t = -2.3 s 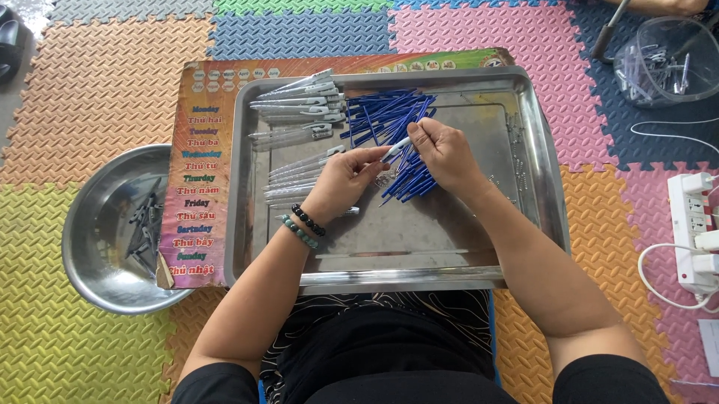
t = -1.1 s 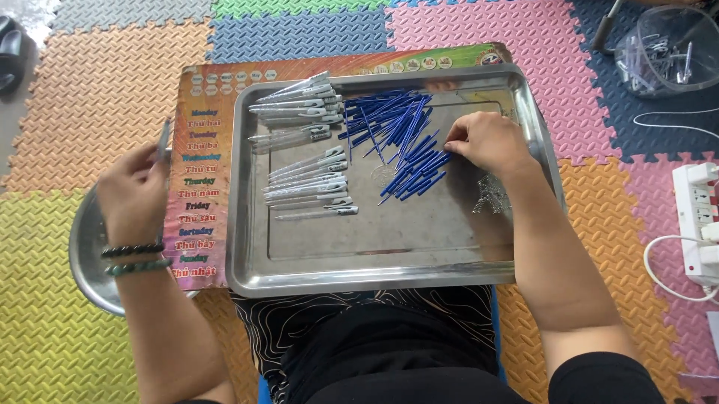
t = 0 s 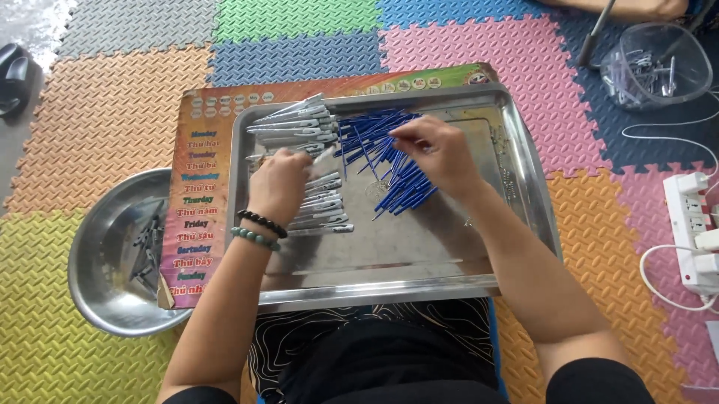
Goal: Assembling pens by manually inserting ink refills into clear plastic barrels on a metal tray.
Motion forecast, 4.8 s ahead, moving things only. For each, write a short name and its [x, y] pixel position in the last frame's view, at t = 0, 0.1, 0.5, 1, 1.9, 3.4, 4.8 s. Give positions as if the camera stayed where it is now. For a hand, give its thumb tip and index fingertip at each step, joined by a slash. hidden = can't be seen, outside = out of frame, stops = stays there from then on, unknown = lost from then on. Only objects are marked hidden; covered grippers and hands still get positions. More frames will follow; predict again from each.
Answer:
clear pen barrel with white clip: [313, 162] [333, 149] [384, 175] [386, 175] [366, 171] [384, 180] [384, 183]
left hand: [304, 176]/[309, 168] [324, 163]/[335, 146] [383, 189]/[384, 159] [382, 188]/[385, 157] [371, 173]/[370, 150] [384, 192]/[388, 161] [385, 194]/[390, 167]
right hand: [394, 144]/[390, 132] [409, 136]/[409, 122] [411, 128]/[415, 121] [404, 140]/[407, 135] [425, 147]/[428, 140] [405, 146]/[399, 128] [433, 114]/[426, 123]

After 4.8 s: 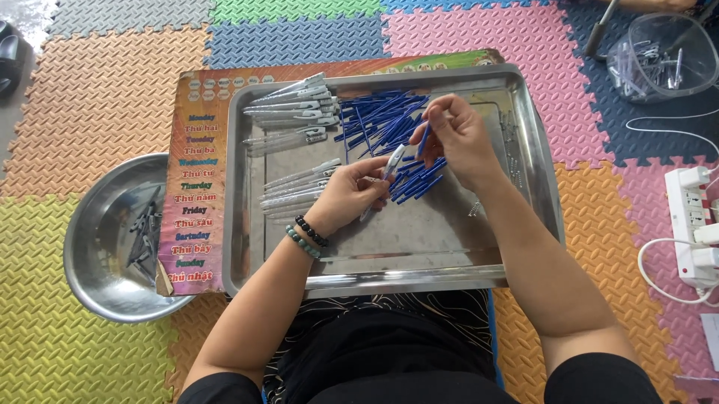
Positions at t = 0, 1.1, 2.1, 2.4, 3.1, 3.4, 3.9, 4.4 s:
clear pen barrel with white clip: [385, 175] [384, 171] [386, 168] [387, 168] [384, 164] [380, 163] [380, 162] [327, 129]
blue ink refill: [424, 139] [410, 130] [411, 137] [411, 136] [401, 146] hidden hidden hidden
left hand: [386, 186]/[392, 159] [384, 183]/[389, 153] [384, 183]/[388, 156] [384, 183]/[388, 157] [379, 179]/[384, 155] [374, 177]/[381, 154] [371, 176]/[380, 152] [331, 145]/[331, 124]
right hand: [436, 105]/[429, 114] [423, 115]/[416, 110] [425, 120]/[420, 115] [427, 120]/[418, 115] [418, 135]/[411, 131] [413, 143]/[405, 143] [409, 139]/[403, 144] [455, 111]/[457, 109]

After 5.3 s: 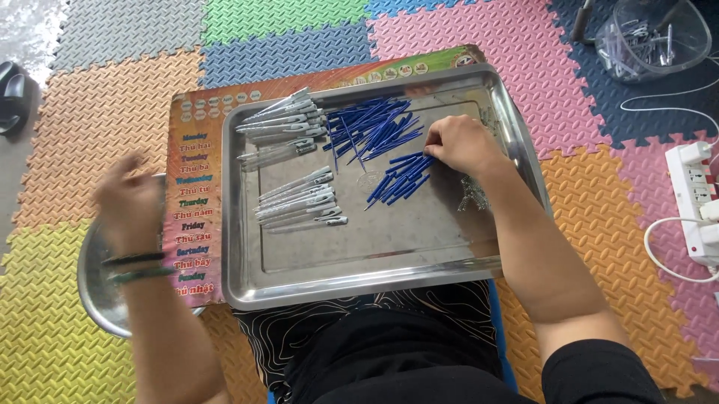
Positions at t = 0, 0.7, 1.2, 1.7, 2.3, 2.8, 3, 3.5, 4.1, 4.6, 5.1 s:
clear pen barrel with white clip: hidden [306, 178] [379, 177] [376, 176] [354, 165] [348, 165] [349, 164] [353, 169] [360, 166] [380, 184] [364, 176]
blue ink refill: hidden hidden hidden hidden hidden hidden hidden hidden [401, 127] [415, 117] hidden
left hand: [147, 178]/[137, 157] [301, 185]/[301, 179] [381, 191]/[380, 141] [377, 192]/[378, 144] [356, 173]/[349, 135] [352, 169]/[344, 136] [354, 168]/[345, 136] [356, 177]/[351, 144] [359, 177]/[360, 144] [379, 200]/[388, 160] [368, 184]/[358, 134]
right hand: [432, 151]/[432, 146] [425, 134]/[419, 128] [393, 135]/[394, 129] [388, 138]/[391, 132] [403, 140]/[401, 136] [406, 138]/[407, 136] [402, 137]/[400, 131] [404, 129]/[406, 126] [404, 125]/[409, 123] [406, 122]/[403, 120] [406, 141]/[408, 140]

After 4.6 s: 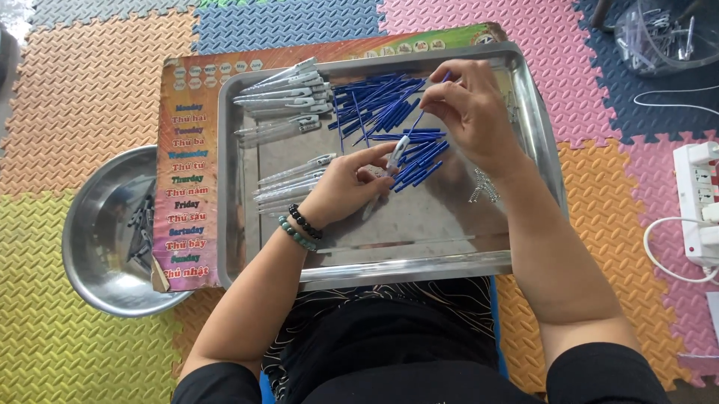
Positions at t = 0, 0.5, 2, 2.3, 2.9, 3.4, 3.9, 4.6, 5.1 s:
clear pen barrel with white clip: [390, 169] [373, 160] [380, 164] [382, 162] [385, 165] [385, 162] stops
blue ink refill: [433, 99] hidden [402, 119] [407, 122] [410, 119] [406, 124] [400, 132] hidden hidden
left hand: [388, 187]/[400, 144] [377, 169]/[369, 115] [382, 179]/[384, 137] [380, 179]/[386, 137] [385, 181]/[391, 139] [383, 178]/[391, 140] [380, 175]/[385, 151] stops
right hand: [422, 104]/[420, 102] [417, 125]/[420, 124] [409, 117]/[400, 110] [406, 128]/[404, 125] [416, 108]/[414, 101] [415, 105]/[407, 110] [412, 117]/[403, 121] [405, 122]/[405, 142] [407, 122]/[406, 144]

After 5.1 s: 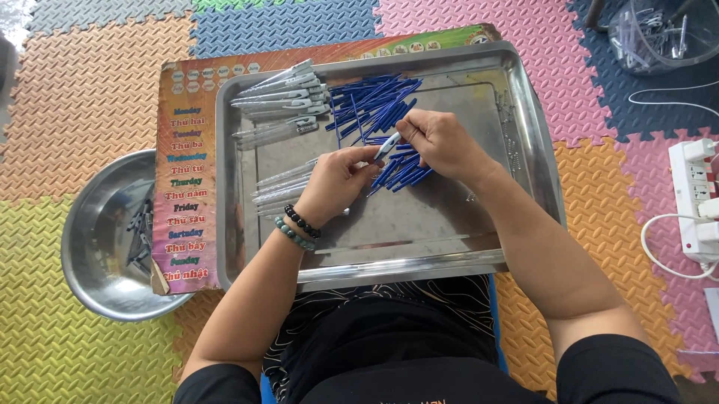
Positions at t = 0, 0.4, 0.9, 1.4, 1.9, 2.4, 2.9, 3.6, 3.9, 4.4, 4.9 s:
clear pen barrel with white clip: [377, 157] [379, 160] [379, 160] [381, 159] [381, 159] [381, 159] [387, 161] [384, 158] [386, 159] [388, 161] [390, 165]
left hand: [370, 173]/[379, 149] [371, 175]/[380, 150] [373, 175]/[381, 152] [374, 176]/[384, 151] [374, 175]/[382, 151] [373, 173]/[383, 150] [380, 180]/[388, 157] [380, 177]/[385, 149] [382, 178]/[387, 150] [384, 176]/[390, 151] [386, 178]/[393, 153]
right hand: [401, 121]/[400, 143] [400, 127]/[408, 150] [400, 121]/[408, 150] [397, 122]/[415, 158] [399, 121]/[414, 158] [402, 119]/[416, 157] [403, 118]/[417, 136] [403, 117]/[406, 129] [402, 118]/[410, 134] [401, 115]/[418, 143] [397, 118]/[421, 154]

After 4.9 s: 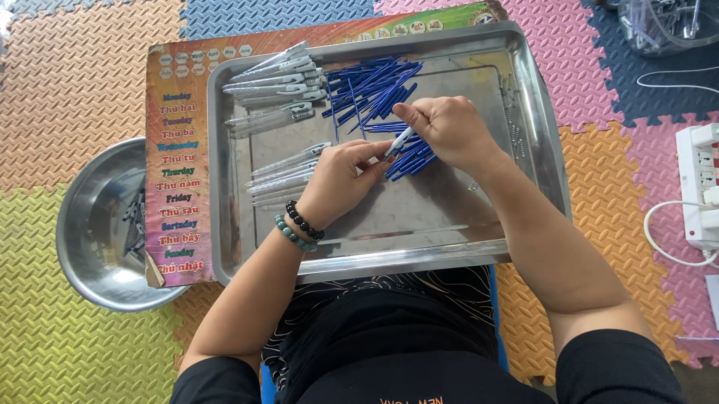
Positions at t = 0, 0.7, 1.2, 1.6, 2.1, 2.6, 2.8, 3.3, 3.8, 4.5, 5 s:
clear pen barrel with white clip: [390, 153] [293, 112] [95, 200] hidden hidden hidden hidden hidden hidden hidden hidden
clear pen barrel with white clip: hidden hidden hidden [297, 162] [350, 121] [380, 150] [377, 149] [358, 142] [355, 144] [361, 145] [362, 146]
left hand: [385, 166]/[392, 140] [298, 139]/[296, 95] [97, 217]/[84, 199] [290, 161]/[297, 150] [352, 134]/[353, 109] [383, 163]/[387, 110] [380, 161]/[385, 107] [364, 148]/[360, 96] [359, 144]/[350, 96] [367, 155]/[367, 109] [368, 157]/[370, 111]
right hand: [396, 102]/[422, 140] [485, 55]/[483, 48] [448, 76]/[450, 70] [447, 77]/[448, 70] [417, 81]/[417, 73] [401, 102]/[408, 91] [399, 106]/[406, 96] [409, 113]/[408, 110] [421, 113]/[425, 113] [439, 78]/[439, 77] [430, 86]/[431, 87]

